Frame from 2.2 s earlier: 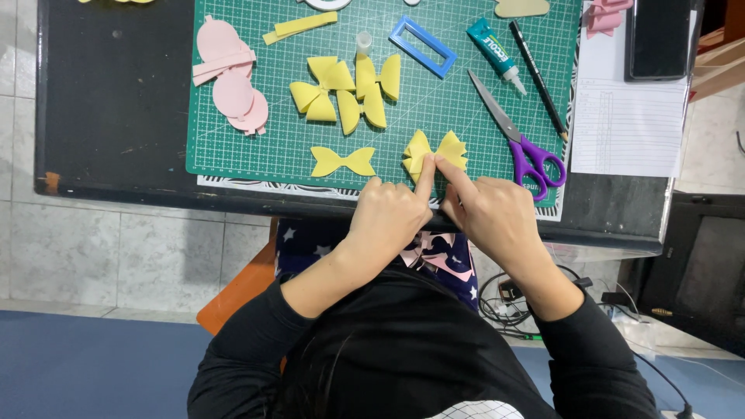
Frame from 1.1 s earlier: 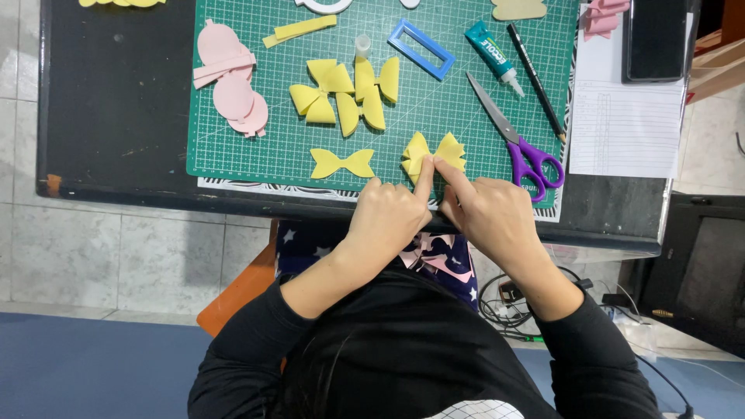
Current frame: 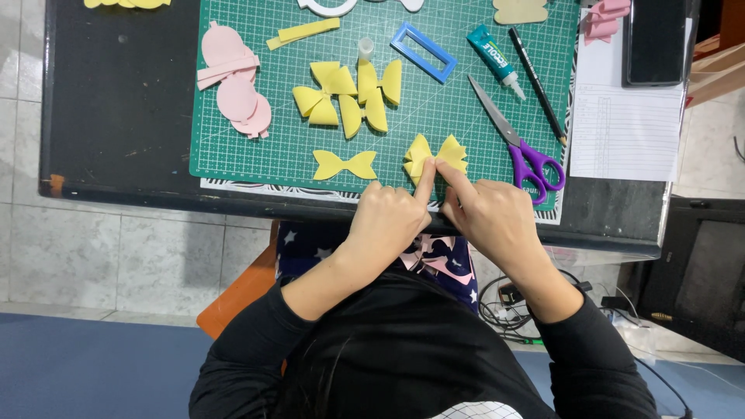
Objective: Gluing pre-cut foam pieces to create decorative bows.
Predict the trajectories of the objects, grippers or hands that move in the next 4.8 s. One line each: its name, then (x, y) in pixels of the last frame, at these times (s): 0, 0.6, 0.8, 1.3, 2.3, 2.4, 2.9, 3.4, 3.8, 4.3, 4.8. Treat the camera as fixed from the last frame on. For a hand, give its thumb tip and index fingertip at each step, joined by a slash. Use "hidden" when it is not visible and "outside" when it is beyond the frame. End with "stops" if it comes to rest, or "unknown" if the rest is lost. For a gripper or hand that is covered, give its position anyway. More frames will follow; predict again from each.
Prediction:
left hand: (409, 203)/(431, 160) (409, 203)/(430, 161) (409, 203)/(431, 161) (409, 203)/(431, 161) (412, 199)/(431, 160) (409, 198)/(430, 160) (414, 195)/(423, 158) (434, 194)/(440, 148) (430, 172)/(434, 148) (421, 157)/(401, 126) (381, 195)/(380, 176)
right hand: (459, 185)/(443, 162) (460, 185)/(442, 162) (461, 184)/(442, 161) (461, 185)/(444, 164) (460, 173)/(449, 163) (465, 173)/(453, 165) (466, 177)/(457, 165) (460, 187)/(457, 159) (457, 181)/(457, 161) (453, 159)/(457, 138) (497, 55)/(512, 41)

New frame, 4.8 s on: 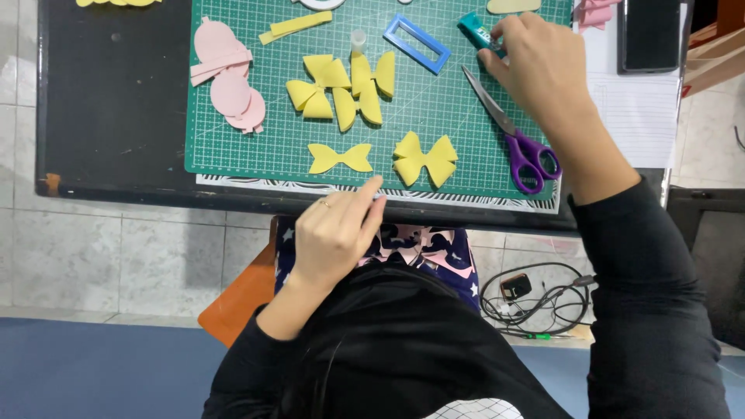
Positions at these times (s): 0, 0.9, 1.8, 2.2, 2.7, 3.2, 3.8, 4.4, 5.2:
teal glue tube: (482, 38) (481, 135) (465, 142) (464, 142) (463, 143) (463, 144) (464, 145) (468, 145) (489, 94)
left hand: (376, 192)/(374, 173) (459, 231)/(441, 162) (464, 229)/(440, 158) (463, 229)/(439, 159) (461, 229)/(440, 159) (461, 230)/(440, 160) (460, 230)/(440, 159) (460, 231)/(440, 161) (455, 228)/(452, 162)
right hand: (490, 48)/(504, 34) (508, 127)/(508, 116) (492, 137)/(492, 132) (488, 138)/(489, 132) (486, 140)/(487, 133) (484, 141)/(488, 135) (484, 142)/(488, 136) (490, 140)/(493, 135) (480, 57)/(482, 41)

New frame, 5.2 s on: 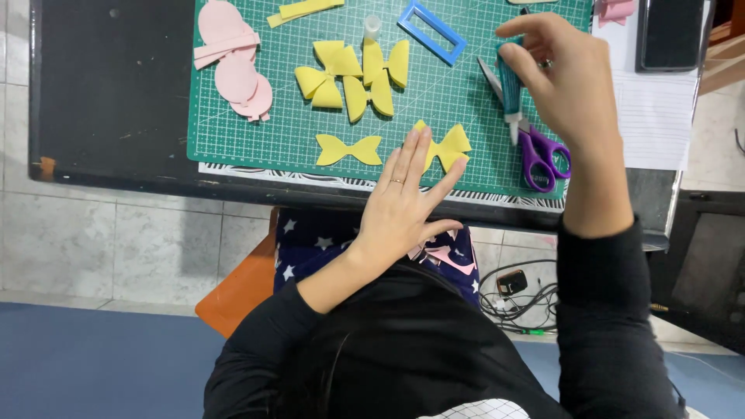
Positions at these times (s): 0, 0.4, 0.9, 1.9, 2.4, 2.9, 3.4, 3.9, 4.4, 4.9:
small yellow foam bow loop: (385, 63) (385, 63) (422, 54) (451, 146) (441, 148) (439, 146) (440, 145) (442, 143) (443, 148) (441, 150)
left hand: (465, 225)/(466, 157) (458, 226)/(455, 170) (416, 174)/(402, 140) (437, 145)/(427, 150) (432, 152)/(414, 164) (432, 146)/(406, 162) (432, 146)/(408, 162) (424, 137)/(431, 143) (422, 194)/(438, 145) (418, 201)/(435, 146)
right hand: (502, 48)/(505, 32) (440, 66)/(449, 28) (445, 72)/(441, 31) (467, 148)/(474, 123) (458, 151)/(462, 123) (456, 148)/(461, 124) (453, 149)/(462, 125) (451, 145)/(448, 144) (451, 185)/(452, 145) (449, 191)/(447, 144)

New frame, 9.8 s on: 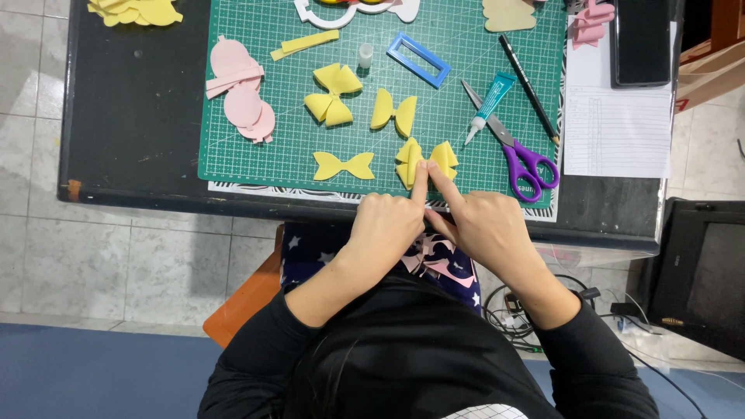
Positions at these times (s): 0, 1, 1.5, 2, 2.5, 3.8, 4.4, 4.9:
left hand: (402, 210)/(420, 160) (403, 211)/(421, 161) (403, 211)/(421, 161) (404, 211)/(421, 161) (404, 210)/(421, 161) (435, 201)/(425, 165) (434, 205)/(423, 159) (429, 201)/(425, 159)
right hand: (433, 205)/(430, 161) (435, 206)/(431, 162) (434, 206)/(430, 162) (434, 206)/(430, 161) (433, 205)/(430, 161) (453, 177)/(437, 157) (309, 44)/(304, 25) (304, 39)/(305, 28)

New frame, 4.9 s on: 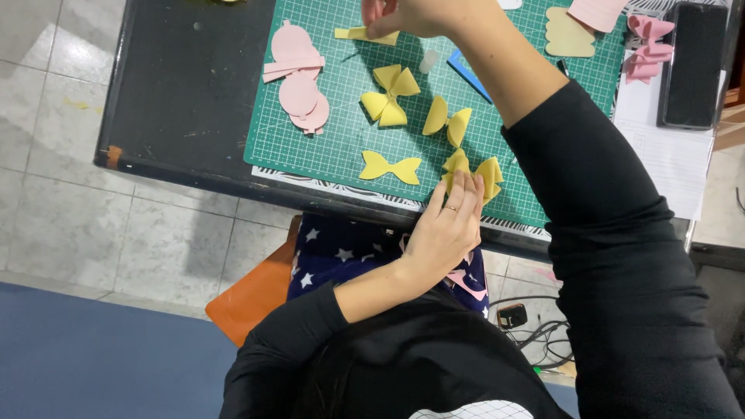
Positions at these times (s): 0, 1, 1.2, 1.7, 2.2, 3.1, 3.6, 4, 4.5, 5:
layered yellow foam bow: (471, 177) (471, 177) (471, 177) (471, 177) (476, 193) (643, 144) (647, 142) stops
teal glue tube: (546, 128) (546, 128) (546, 128) (546, 128) (546, 128) (546, 128) (546, 128) (546, 128) (528, 138) (549, 133)
small yellow foam bow loop: (471, 176) (471, 176) (471, 176) (471, 176) (476, 192) (643, 143) (646, 141) (652, 144) stops
yellow foam strips: (368, 35) (487, 110) (522, 133) (516, 202) (503, 209) (682, 152) (654, 143) stops
left hand: (472, 214)/(476, 173) (480, 223)/(476, 175) (490, 235)/(478, 179) (469, 223)/(465, 175) (474, 230)/(463, 175) (454, 247)/(466, 216) (443, 252)/(454, 223) (428, 244)/(436, 215) (412, 221)/(399, 172) (426, 223)/(411, 173)

